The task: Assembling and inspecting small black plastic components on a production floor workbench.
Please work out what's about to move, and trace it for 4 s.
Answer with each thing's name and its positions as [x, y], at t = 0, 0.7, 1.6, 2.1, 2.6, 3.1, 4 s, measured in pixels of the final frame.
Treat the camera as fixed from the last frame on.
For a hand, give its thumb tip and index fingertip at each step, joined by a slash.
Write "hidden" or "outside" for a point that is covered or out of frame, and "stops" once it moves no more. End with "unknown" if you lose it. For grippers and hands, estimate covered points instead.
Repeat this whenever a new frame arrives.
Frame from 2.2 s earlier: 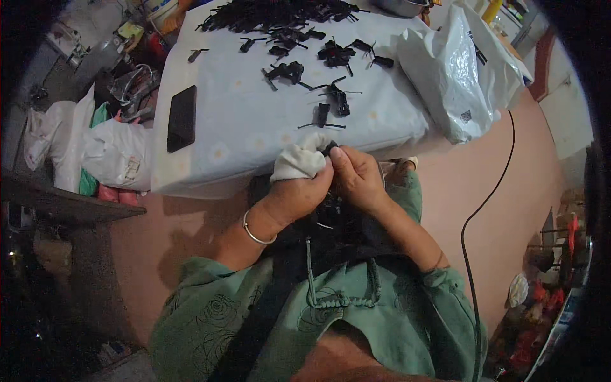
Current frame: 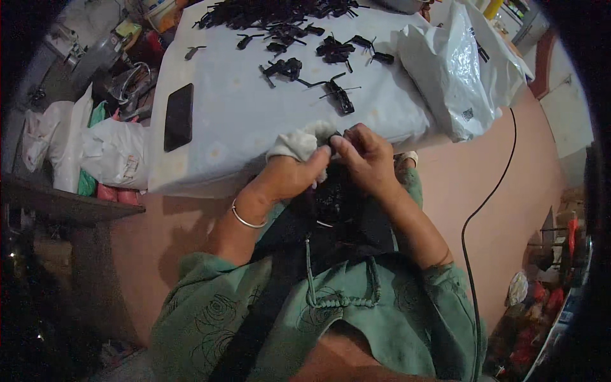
small black plastic part: [334, 139] [327, 143] [341, 155] [328, 154] [325, 150] hidden hidden
small black plastic part: [345, 104] [345, 104] [345, 104] [345, 104] [345, 104] [345, 104] [334, 144]
left hand: [328, 151]/[333, 140] [327, 154]/[327, 146] [338, 173]/[346, 162] [328, 168]/[334, 146] [326, 161]/[331, 148] [330, 161]/[332, 147] [330, 156]/[333, 136]
right hand: [336, 143]/[343, 142] [326, 144]/[324, 152] [332, 148]/[346, 147] [334, 160]/[337, 157] [331, 159]/[337, 164] [351, 120]/[363, 125] [330, 168]/[338, 157]

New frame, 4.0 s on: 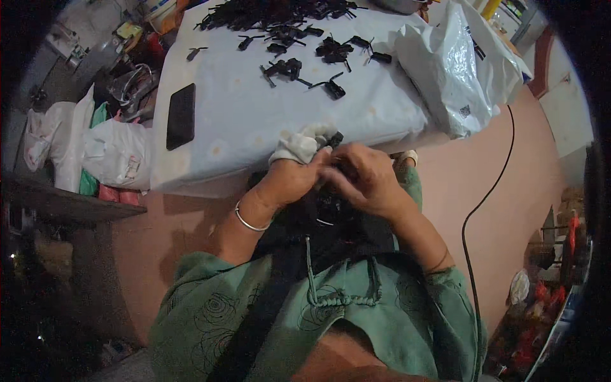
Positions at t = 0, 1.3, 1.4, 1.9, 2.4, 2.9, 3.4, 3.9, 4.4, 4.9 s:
small black plastic part: [334, 140] [329, 145] [321, 137] [325, 141] [326, 143] hidden hidden hidden hidden hidden
small black plastic part: [334, 90] [334, 90] [334, 90] [334, 90] [334, 90] [334, 90] [334, 142] [330, 143] [326, 145] [319, 135]
left hand: [331, 153]/[333, 133] [330, 154]/[329, 144] [325, 148]/[323, 138] [325, 152]/[331, 132] [328, 155]/[331, 139] [319, 138]/[321, 123] [330, 152]/[337, 135] [329, 155]/[332, 139] [326, 156]/[327, 146] [319, 144]/[325, 129]
right hand: [330, 164]/[338, 153] [329, 148]/[326, 160] [339, 148]/[336, 154] [332, 157]/[335, 154] [332, 148]/[336, 157] [344, 97]/[356, 90] [340, 152]/[343, 137] [335, 140]/[343, 151] [330, 143]/[329, 157] [344, 153]/[345, 149]

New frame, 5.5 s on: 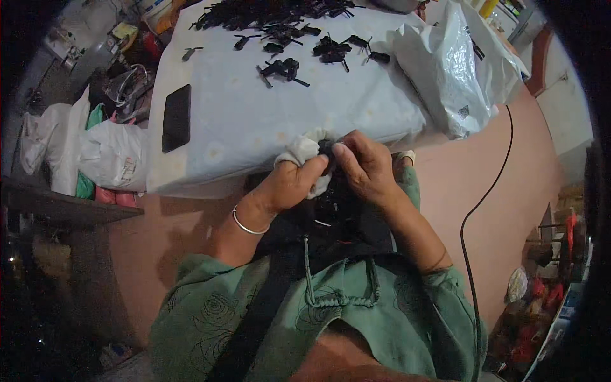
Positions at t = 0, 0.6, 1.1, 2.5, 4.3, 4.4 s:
small black plastic part: [267, 71] [267, 71] [272, 68] [286, 232] [297, 160] [296, 156]
left hand: [324, 156]/[333, 144] [336, 159]/[333, 143] [275, 70]/[272, 62] [312, 208]/[315, 188] [304, 169]/[308, 142] [302, 166]/[307, 141]
right hand: [335, 148]/[342, 151] [329, 152]/[334, 160] [326, 101]/[333, 98] [308, 209]/[328, 209] [316, 158]/[321, 169] [315, 155]/[321, 166]

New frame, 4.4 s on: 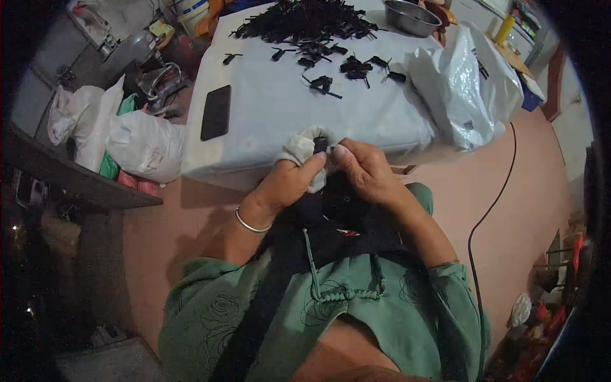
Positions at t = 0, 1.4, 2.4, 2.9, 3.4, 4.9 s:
small black plastic part: [324, 85] [342, 106] [349, 129] [342, 131] [340, 131] hidden
small black plastic part: [316, 83] [331, 103] [324, 103] [324, 103] [324, 103] [358, 156]
left hand: [324, 159]/[329, 140] [325, 117]/[333, 114] [347, 143]/[349, 135] [344, 138]/[343, 131] [339, 141]/[341, 128] [347, 172]/[354, 154]
right hand: [335, 150]/[340, 161] [346, 97]/[347, 99] [354, 129]/[360, 136] [344, 134]/[343, 146] [347, 138]/[349, 141] [352, 150]/[352, 155]

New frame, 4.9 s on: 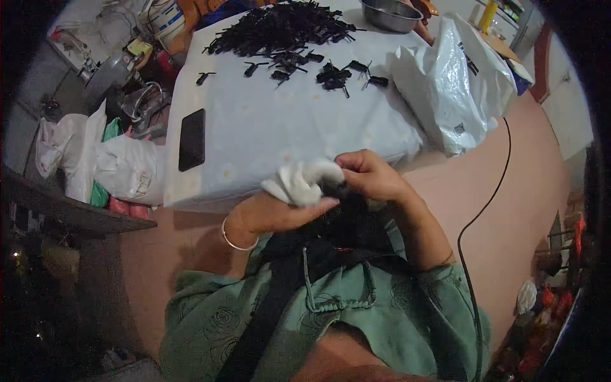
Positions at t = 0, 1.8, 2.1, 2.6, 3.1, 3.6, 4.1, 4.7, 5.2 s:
small black plastic part: [339, 184] [335, 166] [331, 164] [332, 165] [331, 164] [341, 170] hidden hidden hidden
bunch of black plastic parts: hidden hidden hidden hidden hidden hidden [266, 35] [277, 38] [319, 74]
left hand: [329, 200]/[336, 180] [332, 177]/[331, 176] [333, 171]/[333, 165] [326, 172]/[332, 156] [330, 174]/[335, 159] [337, 183]/[338, 166] [259, 64]/[245, 58] [276, 13]/[269, 21] [325, 59]/[318, 48]
right hand: [335, 172]/[335, 176] [335, 165]/[328, 179] [341, 165]/[333, 178] [340, 177]/[342, 166] [336, 171]/[342, 178] [343, 173]/[345, 184] [373, 126]/[378, 134] [368, 136]/[376, 136] [367, 124]/[374, 127]

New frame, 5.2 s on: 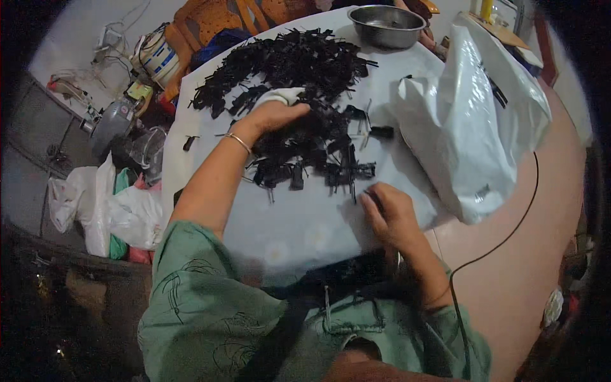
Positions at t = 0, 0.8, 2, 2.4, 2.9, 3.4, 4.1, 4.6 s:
bunch of black plastic parts: [305, 129] [307, 148] [279, 172] stops
small black plastic part: [363, 171] [364, 189] [292, 275] [301, 272] [294, 268] [306, 268] [316, 266] hidden
left hand: [310, 108]/[303, 91] [253, 188]/[253, 155] [300, 277]/[298, 257] [306, 282]/[306, 263] [301, 276]/[293, 257] [305, 281]/[308, 260] [318, 278]/[319, 260] [329, 276]/[329, 262]
right hand: [365, 198]/[374, 200] [371, 198]/[374, 183] [303, 299]/[304, 289] [313, 276]/[323, 279] [318, 267]/[321, 265] [314, 276]/[321, 276] [321, 273]/[330, 277] [350, 226]/[356, 221]

